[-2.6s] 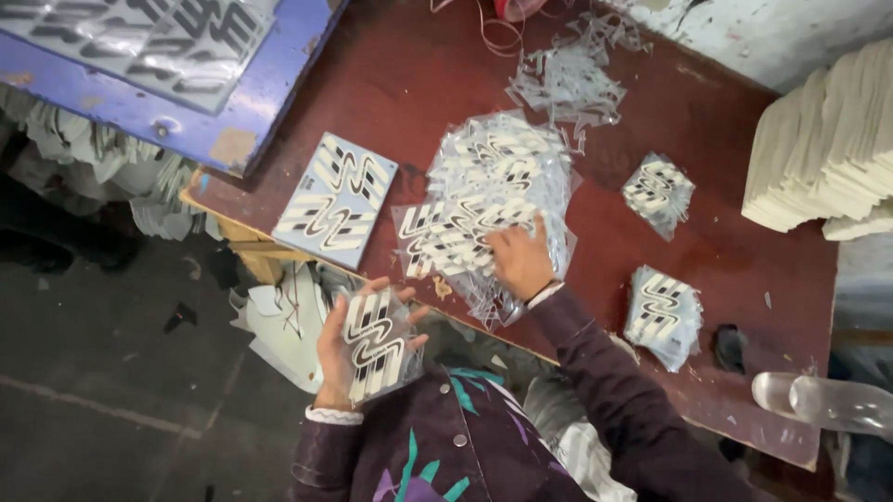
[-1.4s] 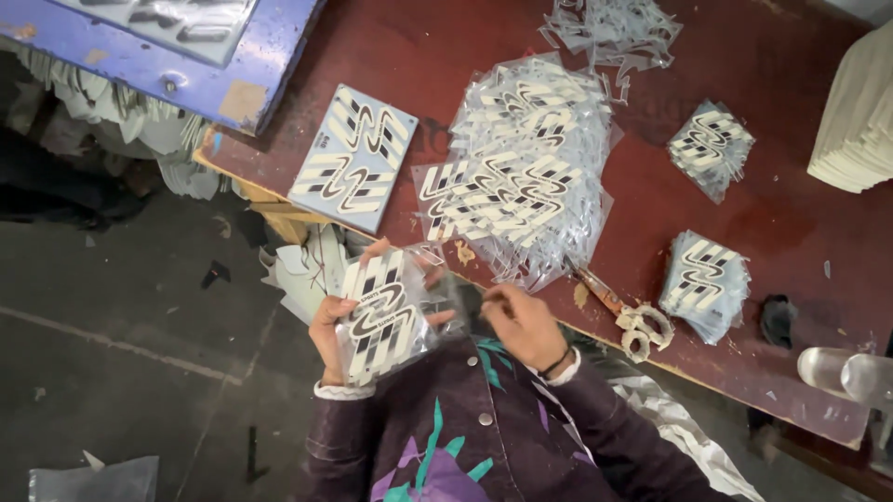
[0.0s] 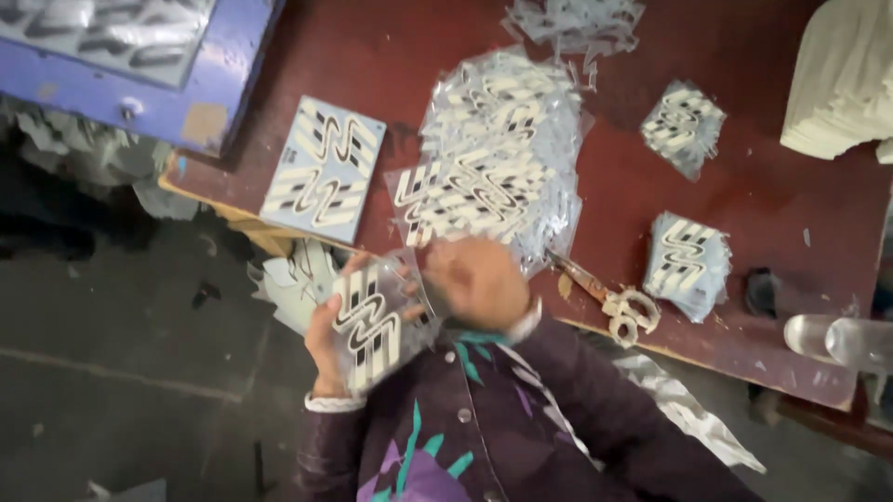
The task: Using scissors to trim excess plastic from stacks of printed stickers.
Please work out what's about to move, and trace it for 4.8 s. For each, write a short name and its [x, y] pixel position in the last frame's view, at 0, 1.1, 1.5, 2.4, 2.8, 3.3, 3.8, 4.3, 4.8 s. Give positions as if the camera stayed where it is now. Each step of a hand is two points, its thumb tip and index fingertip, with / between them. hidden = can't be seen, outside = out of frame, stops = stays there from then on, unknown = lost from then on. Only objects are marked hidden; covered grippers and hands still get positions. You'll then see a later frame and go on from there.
stack of printed stickers: [377, 322] [371, 324] [386, 330] [472, 327] [552, 355] [663, 399] [714, 399] [750, 405] [763, 404]
scissors with cloth-wrapped handles: [608, 298] [608, 298] [608, 298] [608, 298] [593, 299] [683, 368] [703, 420] [694, 414] [775, 401]
left hand: [331, 297]/[371, 253] [334, 297]/[378, 248] [345, 306]/[397, 264] [444, 315]/[453, 254] [575, 378]/[520, 272] outside/[632, 313] [751, 490]/[684, 297] [829, 501]/[685, 291] [818, 493]/[716, 292]
right hand: [435, 283]/[437, 264] [429, 366]/[403, 361] [442, 256]/[445, 230] [530, 344]/[529, 325] [607, 330]/[616, 306] [681, 418]/[649, 403] [775, 480]/[621, 398] [757, 490]/[627, 401] [828, 484]/[666, 357]

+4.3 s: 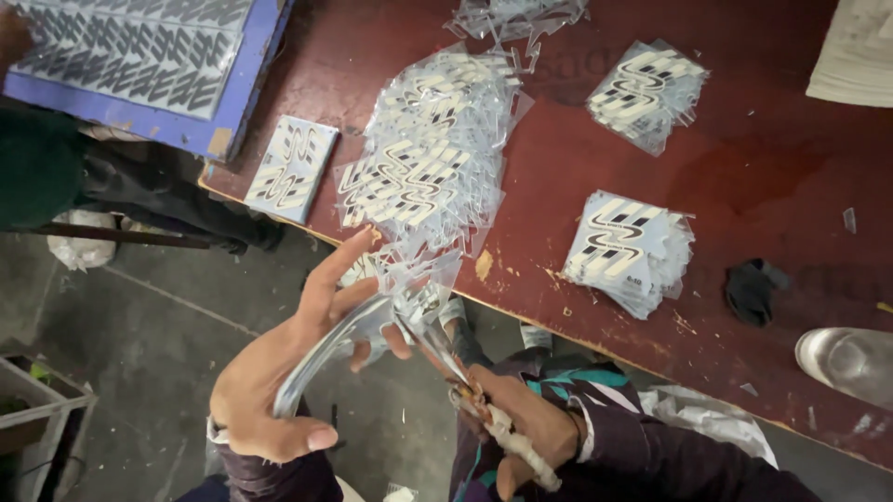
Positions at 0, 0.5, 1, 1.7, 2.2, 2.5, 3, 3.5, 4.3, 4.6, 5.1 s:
stack of printed stickers: [339, 339] [402, 355] [402, 341] [363, 341] [385, 278] [401, 267] [408, 243] [379, 248] [414, 242] [424, 234] [397, 229]
scissors with cloth-wrapped handles: [467, 390] [495, 374] [527, 338] [495, 383] [472, 315] [483, 311] [527, 271] [497, 326] [502, 313] [509, 314] [515, 286]
bunch of clear plastic offcuts: hidden hidden hidden [474, 287] [477, 246] [491, 240] [470, 230] [484, 206] [522, 216] stops
left hand: [334, 433]/[361, 238] [386, 444]/[434, 247] [402, 394]/[385, 194] [337, 375]/[356, 166] [372, 312]/[401, 113] [394, 293]/[448, 102] [391, 251]/[436, 86] [336, 269]/[360, 78] [393, 263]/[437, 82] [409, 258]/[452, 127] [393, 256]/[419, 133]
right hand: [511, 490]/[450, 377] [514, 479]/[436, 322] [505, 403]/[493, 382] [503, 475]/[473, 427] [441, 386]/[444, 338] [453, 360]/[457, 341] [509, 310]/[484, 318] [480, 427]/[459, 359] [469, 375]/[471, 334] [493, 356]/[480, 325] [491, 330]/[495, 333]

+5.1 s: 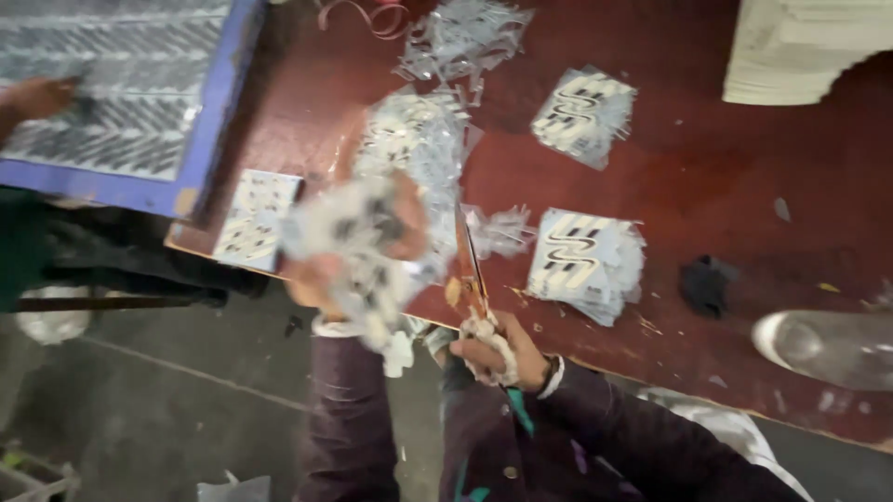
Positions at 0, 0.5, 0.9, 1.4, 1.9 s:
stack of printed stickers: [356, 254] [363, 337] [357, 322] [236, 333] [306, 294]
scissors with cloth-wrapped handles: [477, 300] [659, 333] [597, 316] [515, 293] [426, 269]
bunch of clear plastic offcuts: [500, 231] [500, 231] [500, 231] [481, 141] hidden
left hand: [350, 279]/[372, 163] [323, 330]/[355, 281] [316, 311]/[355, 263] [196, 326]/[248, 281] [244, 275]/[320, 225]
right hand: [466, 346]/[471, 349] [636, 372]/[684, 385] [567, 321]/[591, 281] [458, 148]/[467, 114] [338, 314]/[356, 282]

